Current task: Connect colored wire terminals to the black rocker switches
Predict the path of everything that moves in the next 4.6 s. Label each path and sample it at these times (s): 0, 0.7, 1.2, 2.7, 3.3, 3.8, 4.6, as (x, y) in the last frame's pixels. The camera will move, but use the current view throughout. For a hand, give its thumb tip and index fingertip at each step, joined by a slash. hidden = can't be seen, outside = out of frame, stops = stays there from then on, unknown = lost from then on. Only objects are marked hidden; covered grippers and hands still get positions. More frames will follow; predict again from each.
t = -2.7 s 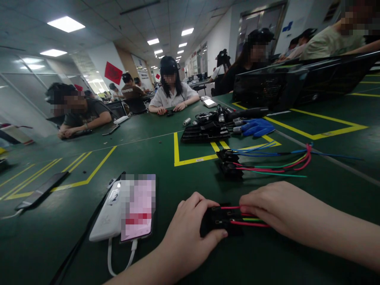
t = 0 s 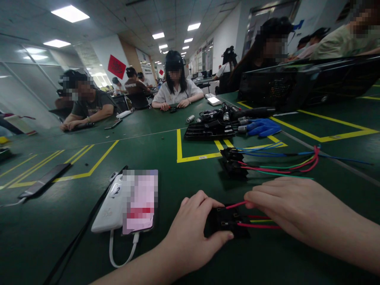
thin red wire: (241, 204) (241, 206) (243, 210) (256, 194) (243, 200) (251, 205) (251, 205)
red wire: (267, 227) (267, 227) (267, 227) (267, 227) (267, 227) (245, 224) (247, 230)
right hand: (257, 198)/(248, 209) (270, 197)/(247, 207) (253, 206)/(258, 220) (267, 185)/(268, 200) (250, 196)/(235, 199) (263, 223)/(251, 236) (273, 242)/(245, 234)

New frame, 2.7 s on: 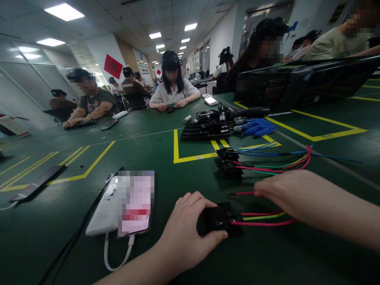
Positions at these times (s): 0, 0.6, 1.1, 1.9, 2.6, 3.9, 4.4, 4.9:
thin red wire: (251, 193) (238, 199) (246, 205) stops
red wire: (268, 224) (268, 224) (239, 224) (241, 230) (241, 230) (242, 231) (241, 226) (242, 229)
right hand: (262, 184)/(262, 199) (245, 195)/(230, 199) (257, 222)/(246, 235) (267, 240)/(240, 233) (274, 236)/(248, 240) (263, 234)/(251, 240) (268, 232)/(244, 230) (265, 235)/(248, 236)

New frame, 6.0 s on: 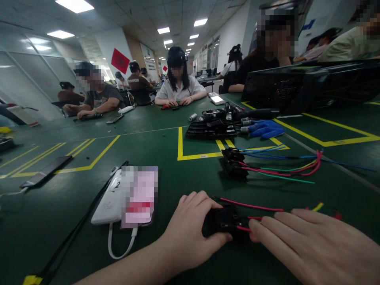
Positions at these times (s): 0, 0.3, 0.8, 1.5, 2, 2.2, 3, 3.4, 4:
right hand: (279, 240)/(248, 235) (275, 240)/(258, 247) (274, 236)/(249, 234) (280, 236)/(252, 236) (273, 236)/(259, 245) (273, 235)/(254, 240) (274, 234)/(249, 233) (276, 238)/(258, 242) (276, 238)/(252, 240)

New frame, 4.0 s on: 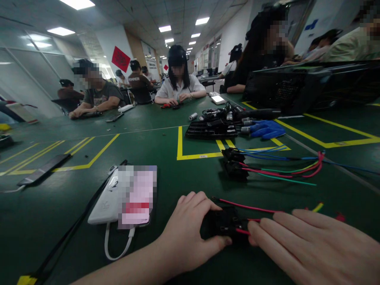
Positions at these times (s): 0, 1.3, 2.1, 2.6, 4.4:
black rocker switch: (222, 223) (223, 223) (225, 223) (225, 223) (221, 231)
red wire: (245, 232) (247, 236) (250, 237) (250, 231) (246, 212)
red wire: (255, 220) (255, 220) (255, 220) (255, 220) (247, 229)
left hand: (224, 242)/(219, 217) (224, 243)/(219, 217) (229, 244)/(221, 219) (229, 245)/(221, 219) (231, 253)/(221, 223)
right hand: (275, 241)/(251, 242) (285, 239)/(252, 241) (293, 248)/(253, 243) (278, 242)/(247, 230) (245, 222)/(250, 231)

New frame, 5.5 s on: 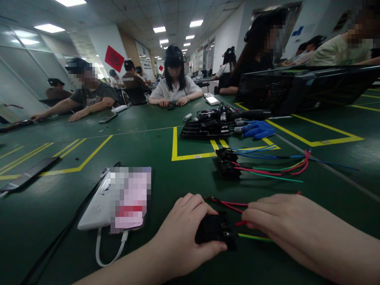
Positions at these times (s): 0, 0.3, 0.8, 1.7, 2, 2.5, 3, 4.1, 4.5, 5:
right hand: (256, 219)/(243, 232) (267, 218)/(245, 229) (266, 218)/(249, 231) (272, 219)/(248, 229) (265, 221)/(249, 232) (272, 217)/(247, 228) (268, 215)/(248, 227) (266, 214)/(251, 230) (266, 220)/(253, 235) (268, 216)/(247, 228)

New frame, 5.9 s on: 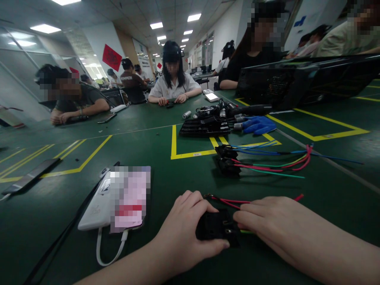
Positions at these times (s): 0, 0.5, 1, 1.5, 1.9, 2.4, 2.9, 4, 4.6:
red wire: (297, 199) (297, 195) (303, 194) (297, 193) (297, 191) (300, 192) (300, 191) (304, 192) (297, 191)

